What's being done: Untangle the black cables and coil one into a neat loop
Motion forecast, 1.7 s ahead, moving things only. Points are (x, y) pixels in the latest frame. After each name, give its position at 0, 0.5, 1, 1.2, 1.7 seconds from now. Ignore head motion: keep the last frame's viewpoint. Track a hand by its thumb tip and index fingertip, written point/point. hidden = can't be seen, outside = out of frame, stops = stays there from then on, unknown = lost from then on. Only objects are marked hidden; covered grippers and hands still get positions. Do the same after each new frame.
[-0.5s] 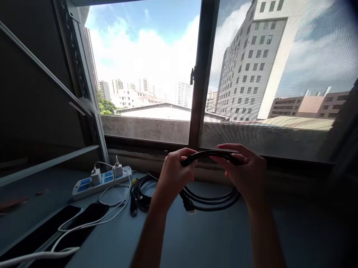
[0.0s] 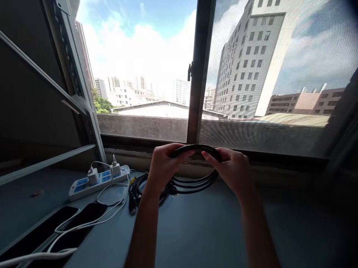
coiled black HDMI cable: (194, 169) (206, 164) (218, 170) (203, 163) (201, 164)
left hand: (194, 151)/(191, 150) (194, 146)/(191, 145) (206, 145)/(196, 164) (189, 137)/(182, 155) (188, 138)/(190, 150)
right hand: (205, 153)/(207, 155) (207, 163)/(225, 178) (227, 156)/(235, 182) (211, 161)/(219, 165) (218, 148)/(218, 130)

